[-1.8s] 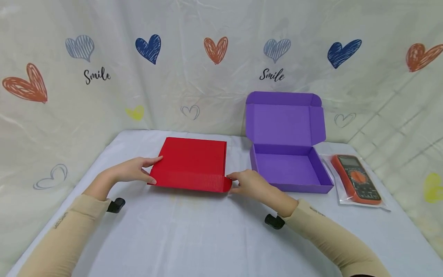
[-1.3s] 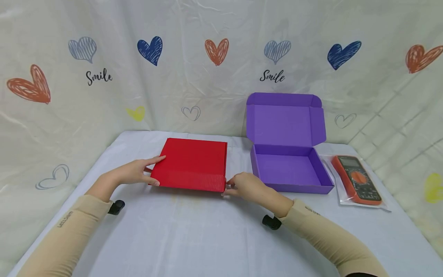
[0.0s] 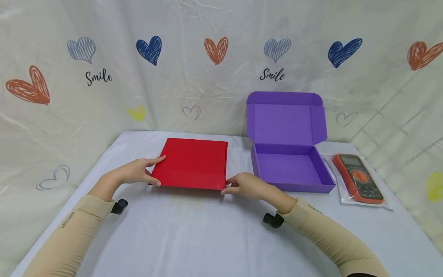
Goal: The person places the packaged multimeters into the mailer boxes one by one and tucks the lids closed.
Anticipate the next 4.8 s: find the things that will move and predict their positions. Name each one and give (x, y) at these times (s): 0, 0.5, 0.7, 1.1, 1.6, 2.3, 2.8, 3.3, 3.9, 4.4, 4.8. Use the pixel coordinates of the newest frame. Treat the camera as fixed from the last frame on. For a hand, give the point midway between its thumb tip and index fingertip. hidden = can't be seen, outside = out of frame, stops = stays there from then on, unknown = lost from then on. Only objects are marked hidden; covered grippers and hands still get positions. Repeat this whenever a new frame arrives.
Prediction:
right hand: (229, 192) (231, 192) (233, 194) (235, 193) (237, 191) (239, 189) (234, 185) (235, 182) (228, 173) stops

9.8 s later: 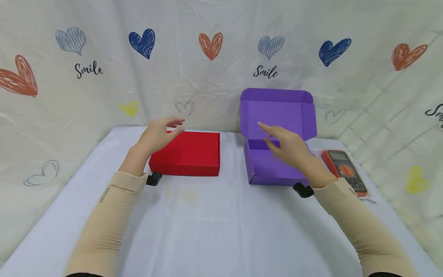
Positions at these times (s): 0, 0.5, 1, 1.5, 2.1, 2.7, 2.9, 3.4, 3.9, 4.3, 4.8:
orange multimeter in plastic bag: (345, 172) (345, 172) (345, 172) (340, 172) (341, 172) (349, 167) (352, 164) (358, 159) (354, 153) (345, 146) (332, 144)
left hand: (189, 126) (235, 135) (259, 149) (262, 163) stops
right hand: (268, 133) (322, 121) (341, 139) (344, 161) (345, 160) (353, 154) (356, 150) (361, 146) (356, 140) (345, 134) (330, 133)

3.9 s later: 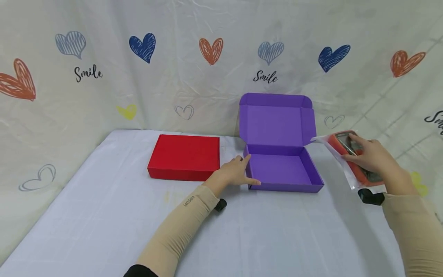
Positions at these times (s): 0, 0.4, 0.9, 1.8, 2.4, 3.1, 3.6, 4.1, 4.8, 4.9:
orange multimeter in plastic bag: (355, 159) (346, 153) (333, 150) (305, 152) (294, 155) (285, 158) (283, 159) (280, 162) stops
right hand: (356, 145) (345, 139) (330, 138) (304, 146) (294, 153) (285, 158) (283, 159) (279, 163) stops

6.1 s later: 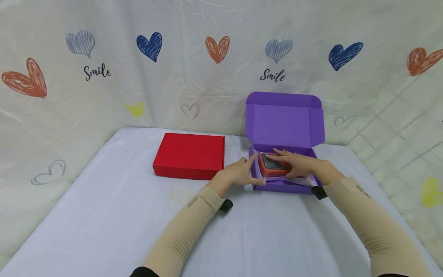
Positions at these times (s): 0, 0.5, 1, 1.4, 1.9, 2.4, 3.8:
left hand: (266, 168) (266, 163) (252, 131) (247, 128) (253, 133) (256, 133) (259, 135)
right hand: (282, 167) (297, 158) (320, 129) (334, 122) (335, 127) (333, 128) (333, 134)

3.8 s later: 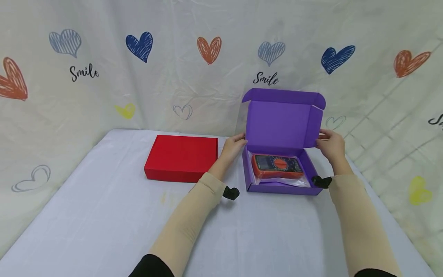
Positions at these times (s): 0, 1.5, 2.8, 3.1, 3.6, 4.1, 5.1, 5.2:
purple mailer box: (280, 146) (285, 151) (287, 155) (287, 156) (286, 161) (286, 165) stops
left hand: (252, 136) (255, 145) (256, 150) (256, 152) (256, 157) (257, 161) (255, 156) (254, 156)
right hand: (324, 135) (323, 146) (322, 151) (322, 155) (322, 162) (329, 164) (333, 168) (335, 167)

